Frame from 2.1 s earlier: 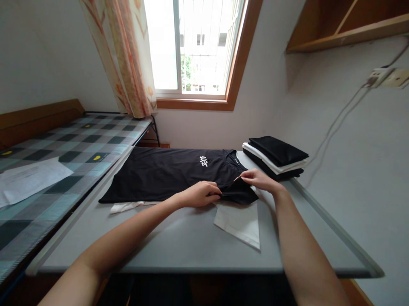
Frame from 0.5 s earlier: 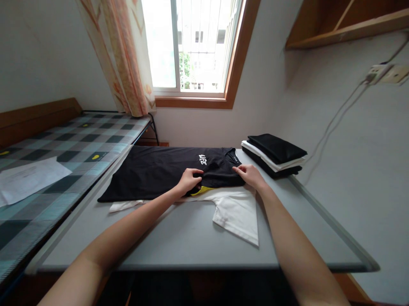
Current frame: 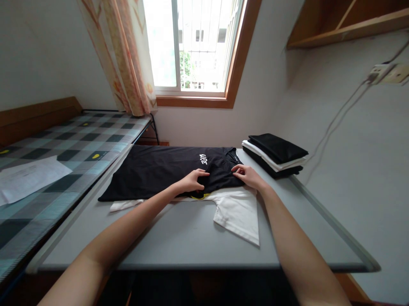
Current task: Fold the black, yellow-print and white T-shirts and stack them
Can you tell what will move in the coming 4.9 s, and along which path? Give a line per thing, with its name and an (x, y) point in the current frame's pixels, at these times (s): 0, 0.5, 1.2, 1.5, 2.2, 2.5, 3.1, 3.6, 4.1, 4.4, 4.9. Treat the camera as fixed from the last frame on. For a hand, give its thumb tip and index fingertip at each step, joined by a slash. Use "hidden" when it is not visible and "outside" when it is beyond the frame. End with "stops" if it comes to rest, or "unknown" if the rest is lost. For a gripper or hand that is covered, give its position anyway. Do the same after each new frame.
left hand: (203, 188)/(211, 175) (202, 186)/(205, 172) (207, 195)/(206, 194) (205, 194)/(204, 195) (204, 182)/(206, 176) (203, 177)/(197, 178) (203, 178)/(198, 177) (201, 178)/(200, 178) (203, 179)/(208, 178) (200, 175)/(205, 173) (204, 175)/(208, 173)
right hand: (232, 174)/(231, 173) (236, 169)/(239, 172) (234, 171)/(238, 173) (238, 173)/(241, 174) (216, 177)/(216, 169) (217, 176)/(218, 170) (220, 175)/(219, 170) (221, 175)/(219, 170) (222, 175)/(219, 170) (223, 174)/(220, 171) (235, 172)/(236, 174)

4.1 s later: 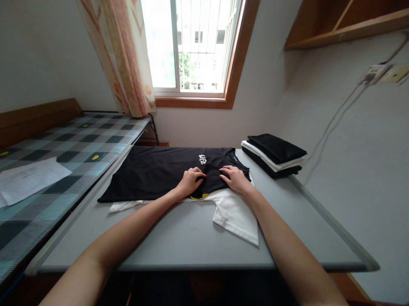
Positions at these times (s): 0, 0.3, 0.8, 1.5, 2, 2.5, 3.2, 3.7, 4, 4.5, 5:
left hand: (203, 180)/(207, 178) (200, 176)/(204, 174) (203, 176)/(207, 174) (209, 180)/(209, 178) (201, 178)/(198, 177) (197, 176)/(200, 176) (199, 180)/(210, 176) (207, 182)/(206, 172) (204, 186)/(218, 185) (208, 190)/(216, 188) (201, 176)/(202, 172)
right hand: (221, 175)/(218, 171) (222, 175)/(220, 172) (234, 172)/(235, 174) (235, 172)/(235, 174) (235, 173)/(235, 174) (235, 173)/(235, 174) (235, 173)/(235, 174) (235, 172)/(234, 172) (235, 172)/(234, 172) (214, 182)/(224, 185) (222, 178)/(229, 182)

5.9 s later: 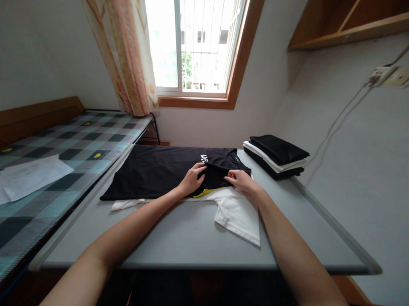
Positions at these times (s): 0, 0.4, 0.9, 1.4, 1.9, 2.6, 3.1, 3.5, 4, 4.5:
left hand: (203, 175)/(209, 168) (205, 177)/(209, 173) (209, 181)/(213, 178) (210, 187)/(212, 175) (210, 189)/(212, 175) (209, 195)/(209, 192) (209, 197)/(209, 196) (207, 196)/(207, 196) (209, 197)/(207, 196) (206, 196)/(210, 188)
right hand: (225, 178)/(230, 181) (224, 178)/(229, 181) (221, 175)/(221, 175) (211, 179)/(210, 170) (222, 174)/(222, 168) (237, 172)/(243, 178) (239, 173)/(243, 178) (239, 172)/(244, 177) (214, 194)/(214, 188) (216, 188)/(213, 187)

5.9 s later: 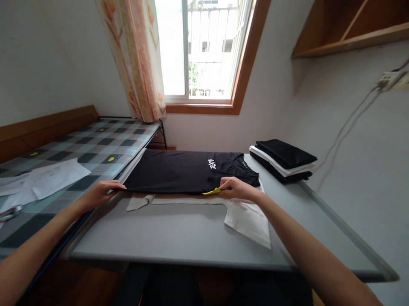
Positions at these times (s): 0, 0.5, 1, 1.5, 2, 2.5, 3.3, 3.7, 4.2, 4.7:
white T-shirt: (235, 207) (201, 219) (195, 209) stops
left hand: (122, 192)/(127, 191) (114, 197)/(117, 195) (138, 171)/(137, 170) (136, 171)/(136, 167) (184, 165)/(183, 166) (206, 168)/(202, 171) (211, 172)/(210, 170) (205, 167)/(208, 163) (206, 165)/(210, 165) (184, 167)/(177, 170)
right hand: (218, 195)/(219, 198) (221, 205)/(225, 208) (212, 174)/(217, 177) (224, 175)/(228, 177) (249, 181)/(252, 185) (247, 179)/(251, 182) (254, 182)/(252, 182) (253, 174)/(250, 173) stops

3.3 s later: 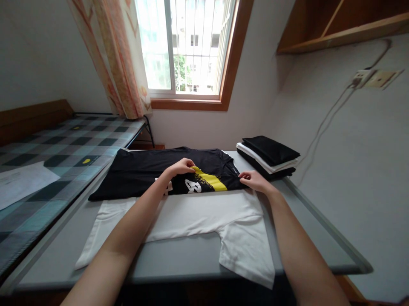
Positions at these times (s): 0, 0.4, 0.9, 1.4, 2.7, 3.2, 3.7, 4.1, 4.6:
left hand: (196, 172)/(195, 170) (190, 167)/(193, 163) (191, 165)/(196, 165) (166, 168)/(160, 172) (126, 168)/(123, 168) (117, 168)/(115, 161) (114, 168)/(110, 162) (114, 166)/(114, 159) (158, 184)/(160, 172)
right hand: (240, 180)/(238, 181) (239, 173)/(236, 172) (237, 172)/(234, 171) (237, 172)/(235, 172) (236, 170)/(235, 169) (198, 163)/(200, 163) (193, 163)/(194, 164) (195, 161)/(195, 162) (188, 169)/(191, 163)

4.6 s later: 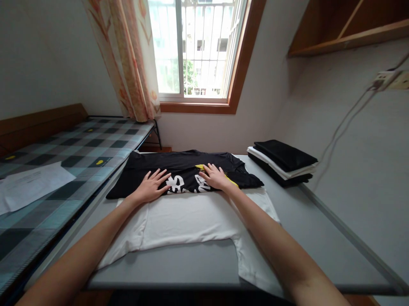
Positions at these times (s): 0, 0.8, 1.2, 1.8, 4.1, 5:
black T-shirt with yellow and white print: (183, 173) (183, 173) (183, 173) (190, 178) stops
white T-shirt: (190, 218) (190, 218) (190, 218) (197, 228) (197, 232) (197, 232)
left hand: (170, 186)/(172, 175) (173, 192)/(175, 184) (174, 192)/(174, 194) (178, 199)/(184, 186) (133, 185)/(132, 182) (139, 180)/(140, 176)
right hand: (200, 173)/(202, 166) (230, 170)/(228, 166) (220, 177)/(220, 169) (229, 185)/(229, 176) (212, 171)/(215, 176) (211, 173)/(214, 175)

